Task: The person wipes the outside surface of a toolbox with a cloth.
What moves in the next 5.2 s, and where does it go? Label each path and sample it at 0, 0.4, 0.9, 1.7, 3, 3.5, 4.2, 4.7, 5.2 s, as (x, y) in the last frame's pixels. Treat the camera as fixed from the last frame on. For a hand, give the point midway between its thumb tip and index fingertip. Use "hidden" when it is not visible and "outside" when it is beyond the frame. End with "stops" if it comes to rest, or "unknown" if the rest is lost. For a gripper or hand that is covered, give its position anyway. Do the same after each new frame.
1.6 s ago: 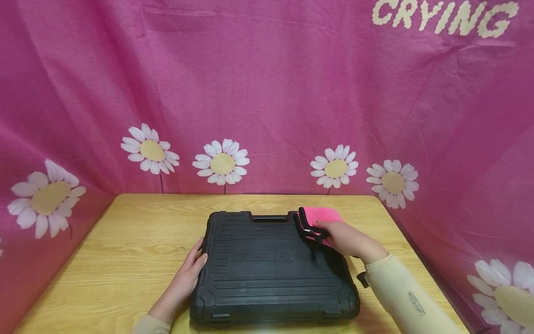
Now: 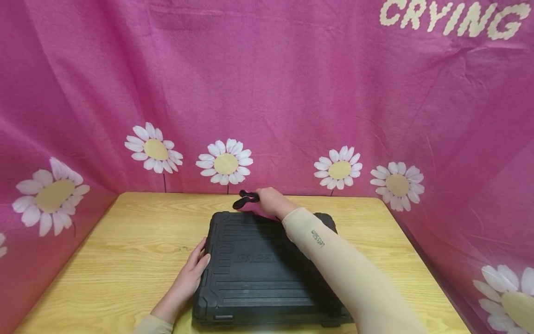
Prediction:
pink cloth with black trim: (254, 204) (240, 205) (230, 206) (240, 206) (267, 211) (278, 210) (294, 209) (307, 210) (321, 212)
right hand: (260, 202) (247, 205) (240, 208) (249, 210) (276, 214) (289, 210) (304, 210) (316, 210) (329, 214)

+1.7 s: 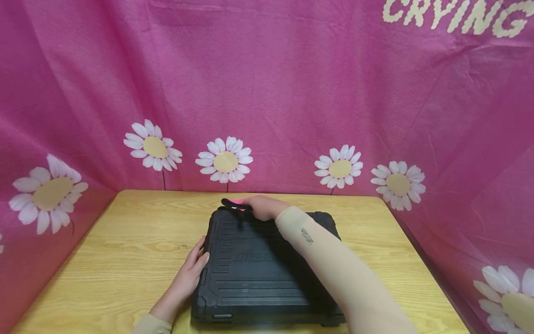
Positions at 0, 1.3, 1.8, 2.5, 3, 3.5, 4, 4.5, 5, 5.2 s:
pink cloth with black trim: (239, 205) (267, 209) (278, 208) (294, 208) (307, 209) (321, 211) (331, 221) (342, 232) stops
right hand: (249, 209) (276, 212) (289, 209) (304, 209) (316, 209) (329, 213) unknown

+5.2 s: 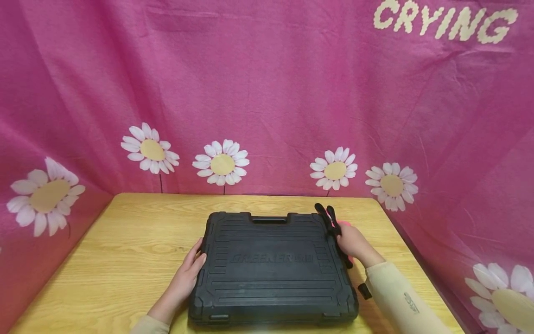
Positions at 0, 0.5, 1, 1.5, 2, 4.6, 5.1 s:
pink cloth with black trim: (337, 233) (343, 241) (350, 257) (357, 277) (360, 286) (342, 316) (316, 315)
right hand: (336, 228) (341, 239) (349, 255) (357, 276) (359, 286) (484, 274) unknown

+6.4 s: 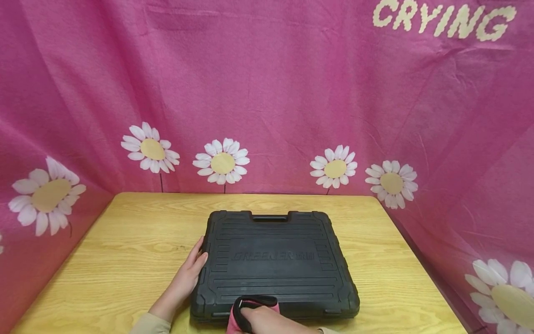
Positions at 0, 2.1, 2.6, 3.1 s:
pink cloth with black trim: (252, 313) hidden hidden (248, 296)

